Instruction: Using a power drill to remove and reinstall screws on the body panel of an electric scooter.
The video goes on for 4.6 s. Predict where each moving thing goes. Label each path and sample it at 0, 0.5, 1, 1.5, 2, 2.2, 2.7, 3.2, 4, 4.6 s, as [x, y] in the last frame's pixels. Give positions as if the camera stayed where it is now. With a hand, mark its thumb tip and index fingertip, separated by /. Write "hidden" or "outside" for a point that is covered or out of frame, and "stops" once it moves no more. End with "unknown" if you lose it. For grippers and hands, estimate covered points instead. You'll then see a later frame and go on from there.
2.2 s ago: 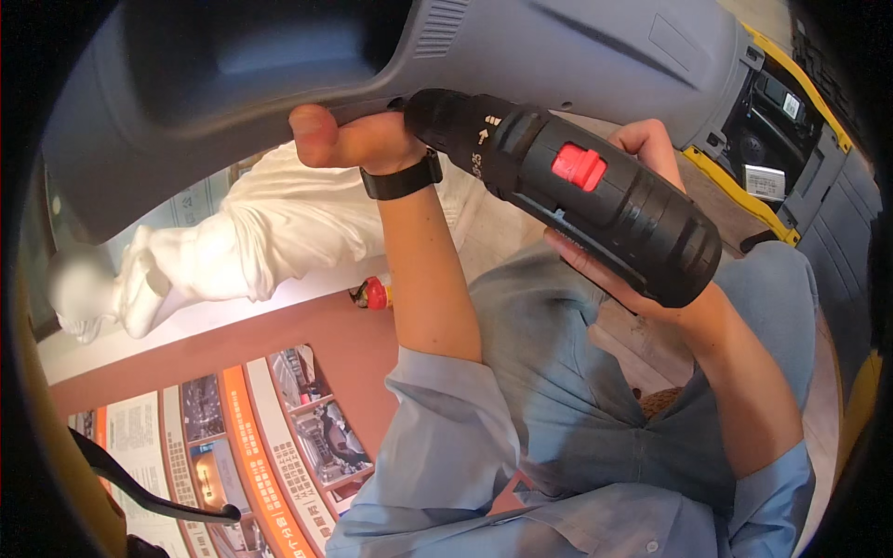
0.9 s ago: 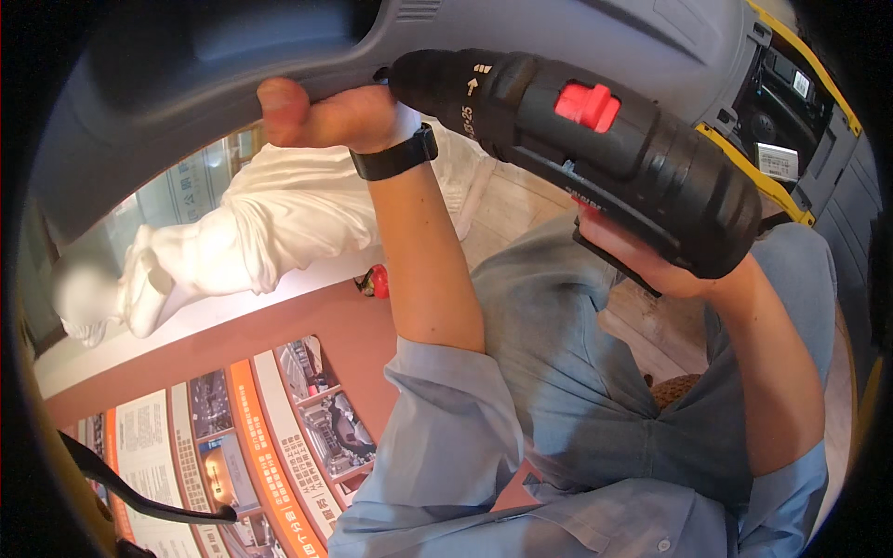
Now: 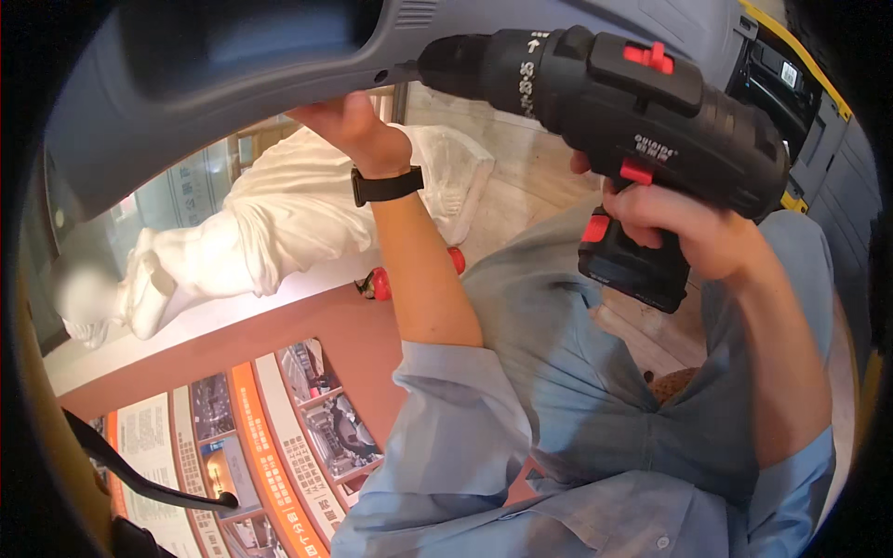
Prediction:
black cordless power drill: [635, 126] [695, 105] [777, 81] [731, 109] [829, 218] [820, 199] [846, 151] [812, 149] [813, 154] [552, 470]
small black screw: hidden hidden hidden hidden hidden hidden hidden [569, 301] [454, 306] [357, 406]
left hand: [324, 102]/[275, 54] [397, 83]/[274, 78] [394, 88]/[303, 77] [411, 39]/[349, 27] [393, 30]/[276, 21] [374, 53]/[292, 40] [519, 280]/[518, 278] [581, 308]/[574, 309] [449, 313]/[442, 302] [352, 412]/[344, 405]
right hand: [627, 206]/[598, 185] [685, 170]/[634, 147] [801, 111]/[706, 50] [815, 153]/[763, 103] [858, 260]/[819, 212] [849, 230]/[810, 186] unknown

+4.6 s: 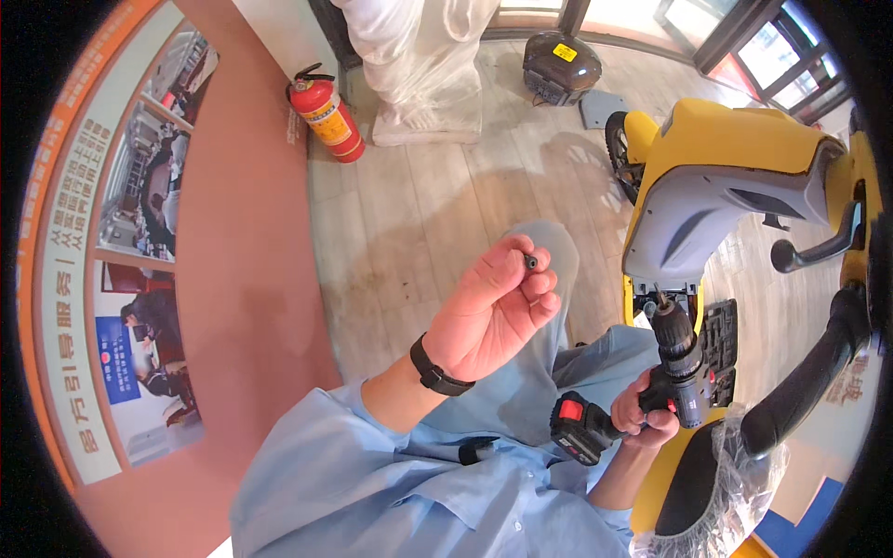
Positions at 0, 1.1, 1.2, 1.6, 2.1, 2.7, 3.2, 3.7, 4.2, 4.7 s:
black cordless power drill: [667, 379] [635, 420] [634, 419] [644, 443] [635, 445] [649, 400] [665, 347] [642, 300] [639, 286] [638, 280]
small black screw: [532, 261] [596, 332] [596, 332] [606, 339] hidden hidden [680, 264] [656, 237] [656, 223] [652, 220]
left hand: [506, 257]/[521, 244] [588, 338]/[595, 305] [591, 340]/[598, 306] [603, 339]/[614, 313] [607, 327]/[611, 306] [663, 260]/[661, 244] [645, 205]/[627, 170] [659, 193]/[642, 179] [661, 199]/[647, 185] [660, 199]/[648, 185]
right hand: [656, 417]/[645, 380] [598, 453]/[595, 452] [598, 451]/[597, 450] [604, 457]/[613, 436] [608, 455]/[619, 434] [623, 422]/[629, 391] [651, 355]/[648, 334] [632, 305]/[624, 288] [629, 288]/[623, 275] [627, 283]/[622, 267]

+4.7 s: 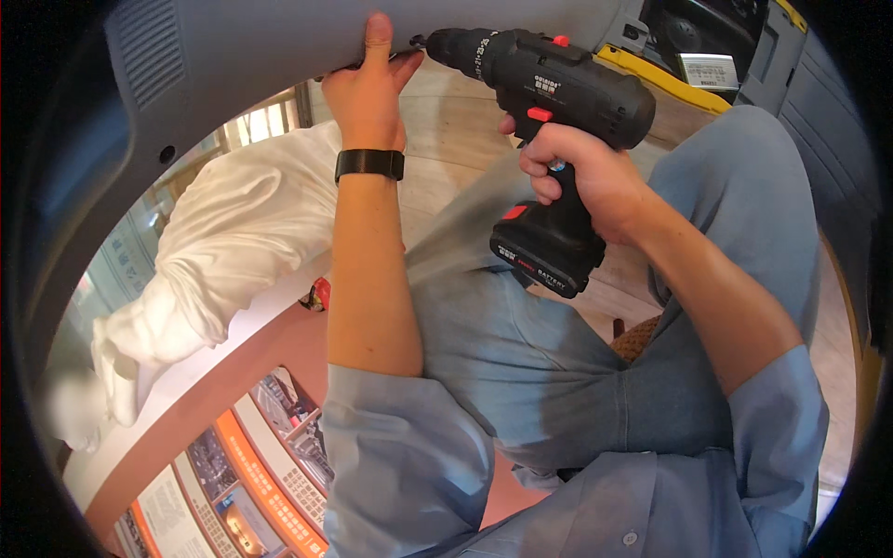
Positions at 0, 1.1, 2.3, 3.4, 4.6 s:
black cordless power drill: [553, 100] [552, 108] [540, 120] [802, 63] [756, 34]
left hand: [377, 19]/[377, 20] [389, 25]/[385, 25] [388, 31]/[386, 32] [563, 57]/[549, 53] [446, 420]/[434, 404]
right hand: [538, 148]/[511, 136] [533, 160]/[517, 144] [525, 163]/[508, 144] [783, 71]/[747, 36] [769, 30]/[742, 12]

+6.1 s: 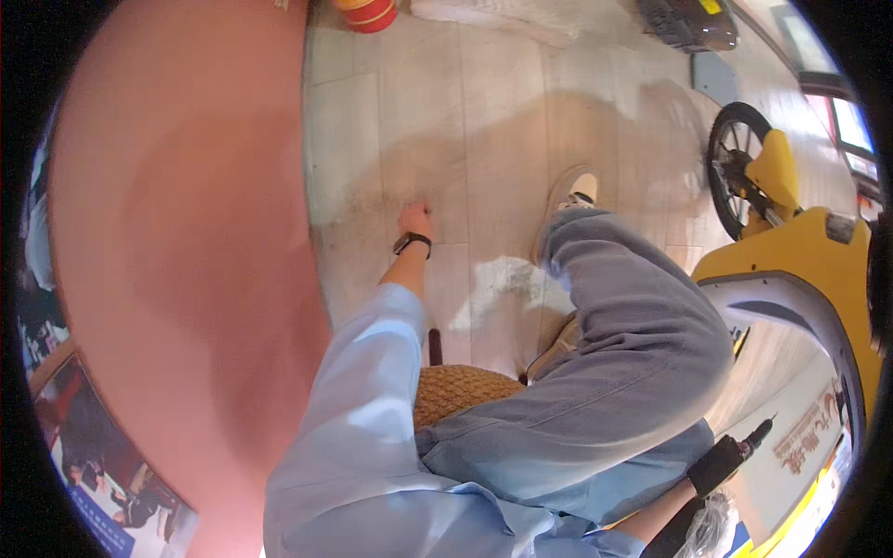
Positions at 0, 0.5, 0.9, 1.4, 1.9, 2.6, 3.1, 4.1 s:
black cordless power drill: [737, 452] [723, 445] [682, 428] [642, 389] [654, 510] outside outside outside
handful of small black screws: hidden [533, 231] outside hidden hidden hidden hidden hidden
left hand: [422, 210]/[422, 202] [525, 239]/[525, 221] outside unknown
right hand: [735, 446]/[741, 447] [720, 467]/[730, 442] [678, 438]/[681, 417] [667, 378]/[660, 369] [671, 494]/[661, 492] unknown

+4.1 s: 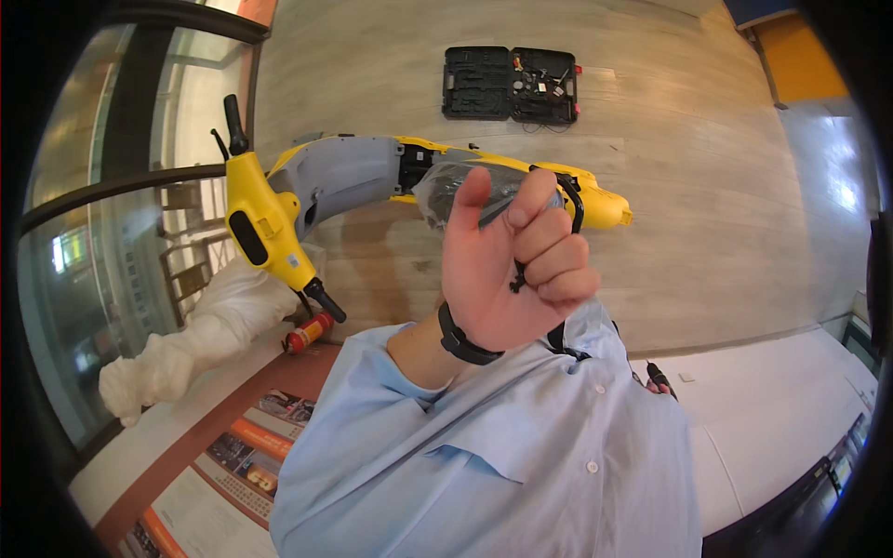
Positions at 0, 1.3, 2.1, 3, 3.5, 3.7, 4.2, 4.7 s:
black cordless power drill: [659, 379] [694, 378] [762, 140] [660, 73] [635, 95] [631, 96] [621, 89] [622, 86]
left hand: [487, 173]/[511, 229] [665, 254]/[661, 274] [660, 173]/[664, 173] [614, 138]/[615, 135] [574, 131]/[574, 129] [572, 129]/[572, 128] [535, 113]/[535, 115] [526, 106]/[524, 107]
right hand: [670, 374]/[664, 376] [690, 374]/[688, 378] [757, 134]/[757, 142] [657, 75]/[659, 84] [634, 99]/[635, 106] [630, 100]/[631, 107] [622, 93]/[621, 100] [624, 87]/[623, 96]

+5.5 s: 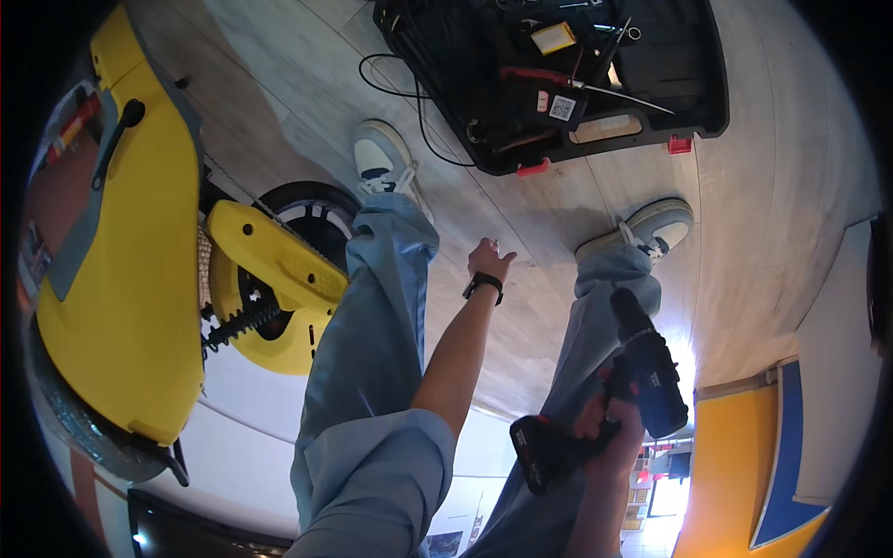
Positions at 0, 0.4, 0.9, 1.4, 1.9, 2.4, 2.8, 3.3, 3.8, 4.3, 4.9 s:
black cordless power drill: [642, 377] [649, 381] [631, 375] [640, 364] [621, 360] [618, 359] [627, 363] [626, 366] [617, 370] [625, 376] [634, 381]
black charger with coiled cable: [453, 63] [453, 63] [453, 63] [453, 63] [453, 63] [485, 54] [460, 59] [479, 71] [489, 17] [464, 39] [478, 44]
left hand: [512, 255]/[492, 248] [505, 244]/[492, 238] [503, 240]/[498, 236] [484, 140]/[467, 134] outside [468, 36]/[458, 34] [411, 30]/[407, 22] [432, 72]/[434, 75] [465, 4]/outside [428, 89]/[423, 75] [460, 92]/[471, 96]
right hand: [617, 402]/[605, 374] [615, 417]/[607, 381] [602, 409]/[595, 377] [612, 391]/[604, 364] [589, 388]/[584, 361] [584, 388]/[578, 361] [594, 395]/[587, 364] [592, 395]/[585, 367] [584, 397]/[578, 369] [594, 403]/[584, 373] [603, 408]/[595, 377]

